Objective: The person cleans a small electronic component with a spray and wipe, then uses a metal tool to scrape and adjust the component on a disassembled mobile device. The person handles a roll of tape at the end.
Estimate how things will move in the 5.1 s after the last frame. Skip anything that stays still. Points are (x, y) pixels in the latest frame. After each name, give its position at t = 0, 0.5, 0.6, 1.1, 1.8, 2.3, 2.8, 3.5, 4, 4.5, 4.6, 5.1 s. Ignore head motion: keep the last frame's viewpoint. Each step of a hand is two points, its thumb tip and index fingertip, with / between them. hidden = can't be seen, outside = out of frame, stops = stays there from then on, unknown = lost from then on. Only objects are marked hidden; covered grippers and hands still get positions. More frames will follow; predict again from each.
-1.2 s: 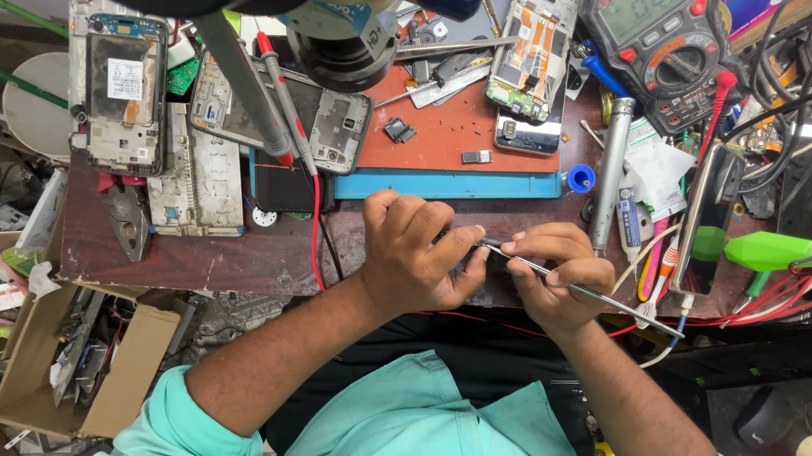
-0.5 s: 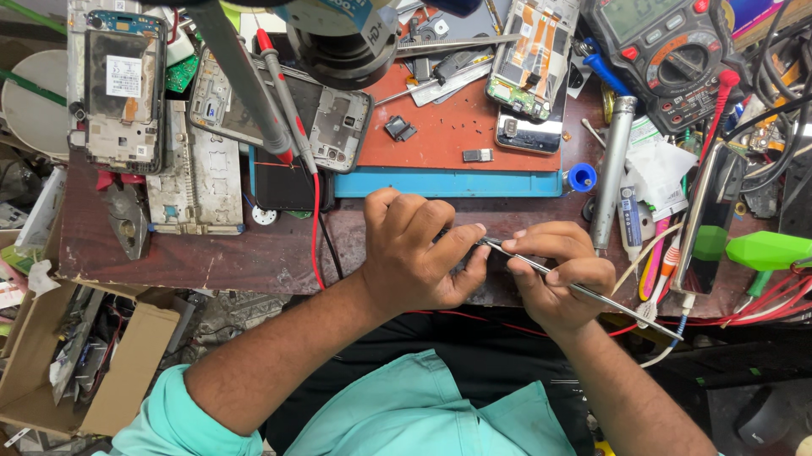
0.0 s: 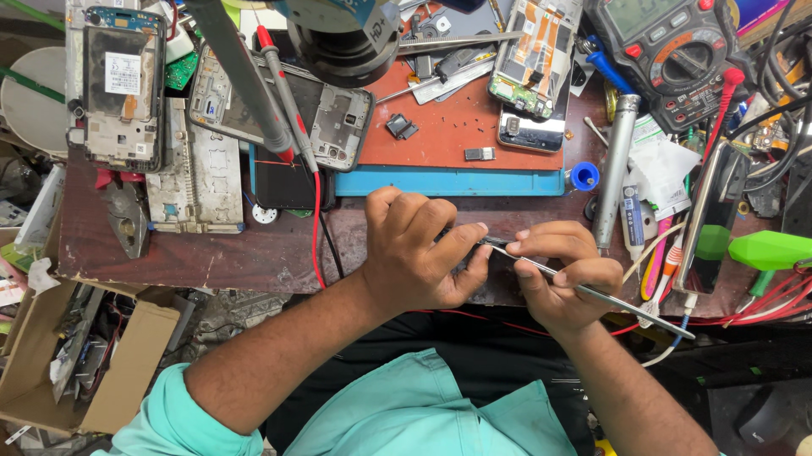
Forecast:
black opened smartphone: (492, 242) (491, 241) (491, 241) (491, 241) (498, 219) (489, 202) (486, 190) (480, 192) (466, 190) stops
metal tweezers: (589, 291) (585, 290) (585, 290) (585, 289) (627, 272) (623, 259) (616, 245) hidden hidden hidden hidden (491, 196)
left hand: (487, 248)/(475, 230) (486, 247)/(474, 229) (485, 247)/(474, 229) (484, 251)/(476, 230) (482, 217)/(484, 189) (477, 197)/(475, 171) (473, 183)/(465, 148) (480, 198)/(479, 164) outside outside outside (283, 314)/(262, 287)
right hand: (514, 263)/(567, 266) (511, 262)/(562, 264) (510, 262)/(563, 264) (513, 263)/(565, 263) (567, 242)/(612, 248) (559, 224)/(600, 231) (546, 214)/(584, 216) (711, 451)/(691, 418) unknown

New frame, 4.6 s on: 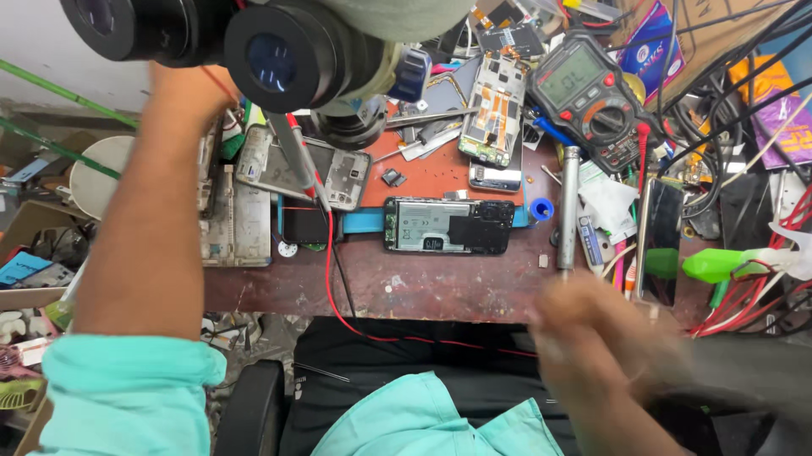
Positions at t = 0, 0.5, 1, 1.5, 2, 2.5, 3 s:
metal tweezers: hidden (469, 230) (463, 241) (456, 256) (456, 256) (456, 256) hidden
roll of masking tape: hidden (330, 305) (471, 274) (499, 306) (502, 296) (482, 290) (483, 280)
left hand: (264, 31)/(244, 11) (305, 322)/(287, 306) (435, 272)/(447, 278) (485, 344)/(475, 320) (467, 309)/(460, 280) (454, 289)/(441, 277) (451, 292)/(436, 284)
right hand: (570, 316)/(587, 308) (459, 254)/(477, 243) (501, 273)/(497, 250) (517, 282)/(506, 258) (480, 329)/(500, 336) (468, 324)/(492, 288) (455, 317)/(470, 281)

